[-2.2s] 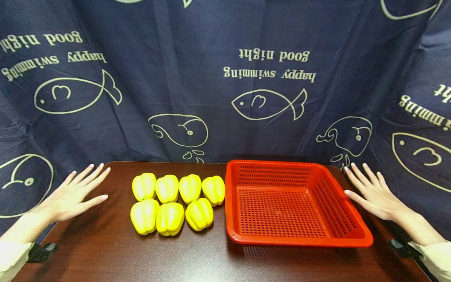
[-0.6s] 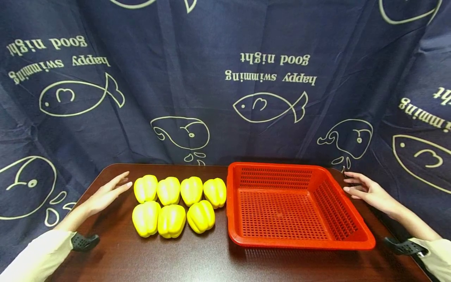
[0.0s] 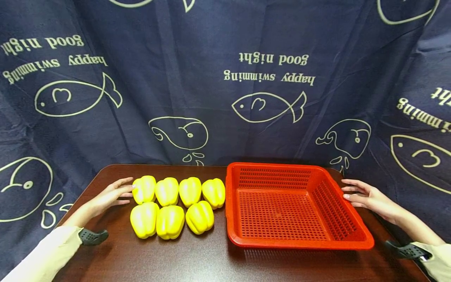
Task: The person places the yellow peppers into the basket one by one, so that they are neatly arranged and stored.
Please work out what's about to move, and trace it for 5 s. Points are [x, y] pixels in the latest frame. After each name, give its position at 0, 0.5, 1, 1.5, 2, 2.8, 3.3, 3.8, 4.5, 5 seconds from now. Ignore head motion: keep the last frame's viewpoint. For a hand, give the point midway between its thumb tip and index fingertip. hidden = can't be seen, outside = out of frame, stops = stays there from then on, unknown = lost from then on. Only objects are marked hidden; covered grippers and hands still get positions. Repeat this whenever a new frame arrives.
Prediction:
yellow bell pepper: [144, 190] [144, 190] [144, 190] [144, 189] [143, 189] [136, 184] [134, 178] [145, 175] [170, 171] [196, 174]
left hand: [132, 184] [136, 185] [138, 187] [138, 188] [137, 188] [128, 181] [126, 176] [138, 171] [164, 167] [189, 169]

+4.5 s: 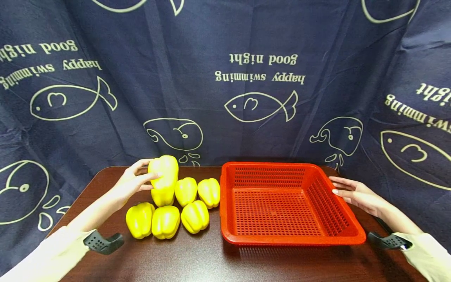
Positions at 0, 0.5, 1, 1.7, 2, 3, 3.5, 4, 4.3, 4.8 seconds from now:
yellow bell pepper: [163, 172] [188, 174] [212, 172] [238, 174] [246, 171] [273, 171] [286, 175] [290, 180] [292, 185] [295, 187]
left hand: [158, 168] [183, 169] [206, 167] [233, 168] [242, 165] [271, 165] [283, 168] [288, 174] [291, 179] [294, 182]

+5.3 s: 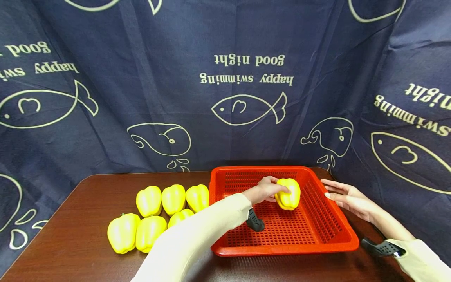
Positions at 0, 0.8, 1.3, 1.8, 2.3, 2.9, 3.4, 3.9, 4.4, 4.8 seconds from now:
left hand: [286, 189] [288, 192] [292, 195] [291, 195] [289, 194] [283, 184] [270, 177] [245, 171] [218, 174] [197, 177]

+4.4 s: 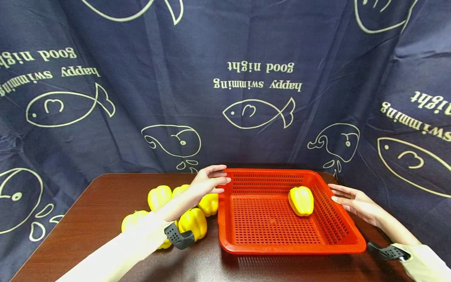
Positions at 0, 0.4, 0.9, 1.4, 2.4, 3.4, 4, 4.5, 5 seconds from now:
yellow bell pepper: [133, 221] [133, 221] [133, 221] [133, 221] [133, 221] [133, 221] [138, 230] [137, 230] [135, 230]
left hand: [228, 174] [208, 177] [184, 185] [160, 191] [122, 208] [128, 223] [130, 225] [129, 226] [124, 226]

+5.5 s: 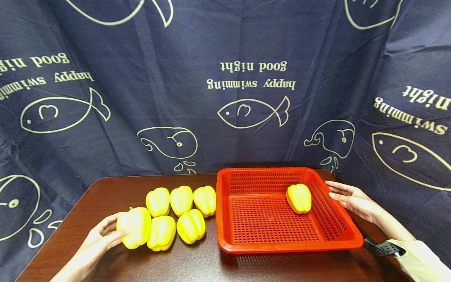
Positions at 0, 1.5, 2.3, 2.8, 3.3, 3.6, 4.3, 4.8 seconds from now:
yellow bell pepper: [134, 227] [180, 203] [212, 197] [232, 190] [251, 185] [259, 184] [276, 186] [279, 190]
left hand: [124, 224] [174, 196] [207, 190] [227, 182] [248, 178] [256, 177] [274, 180] [277, 183]

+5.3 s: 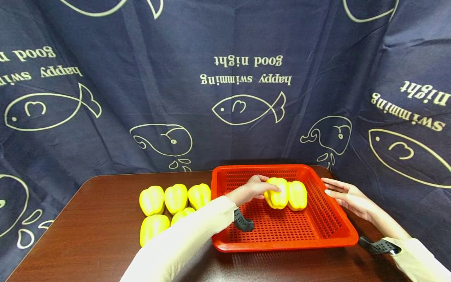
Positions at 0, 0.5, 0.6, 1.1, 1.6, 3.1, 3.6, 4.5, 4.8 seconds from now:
left hand: [276, 187] [274, 191] [274, 191] [273, 193] [273, 193] [258, 177] [244, 172] [201, 172] [185, 174]

